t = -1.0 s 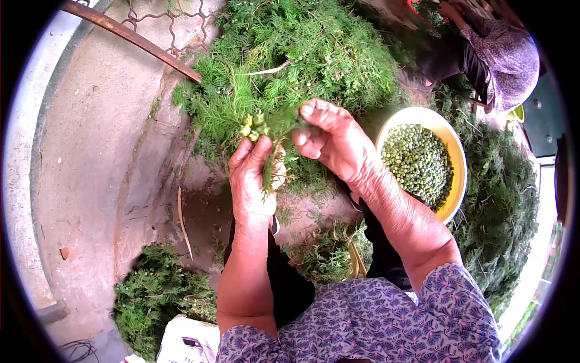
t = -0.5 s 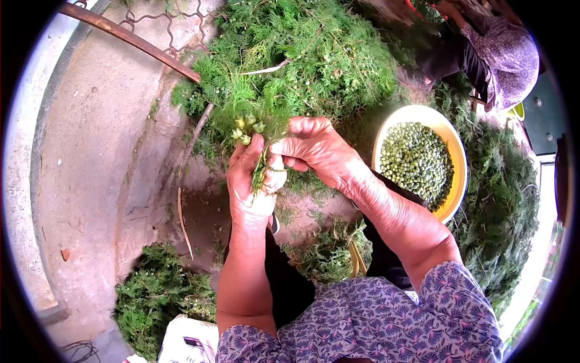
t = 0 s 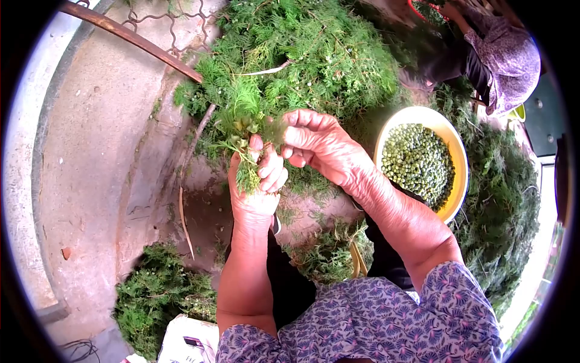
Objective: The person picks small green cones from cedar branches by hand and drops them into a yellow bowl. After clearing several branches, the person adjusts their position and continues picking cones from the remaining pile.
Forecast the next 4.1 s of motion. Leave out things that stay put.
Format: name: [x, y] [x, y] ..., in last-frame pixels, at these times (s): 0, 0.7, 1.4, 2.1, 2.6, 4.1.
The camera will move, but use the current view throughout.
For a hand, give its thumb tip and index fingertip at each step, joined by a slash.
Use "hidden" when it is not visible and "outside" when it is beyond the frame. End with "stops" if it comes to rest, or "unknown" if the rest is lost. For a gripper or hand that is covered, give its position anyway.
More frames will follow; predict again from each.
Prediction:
green cedar sprig: [248, 132] [253, 129] [261, 140] [254, 136] [268, 136] [257, 136]
left hand: [243, 142]/[258, 142] [276, 144]/[279, 141] [275, 147]/[286, 150] [273, 152]/[272, 140] [285, 155]/[288, 157] [275, 139]/[279, 140]
right hand: [288, 127]/[285, 128] [282, 141]/[278, 125] [309, 98]/[299, 106] [289, 133]/[286, 133] [285, 151]/[280, 137] [325, 117]/[322, 110]

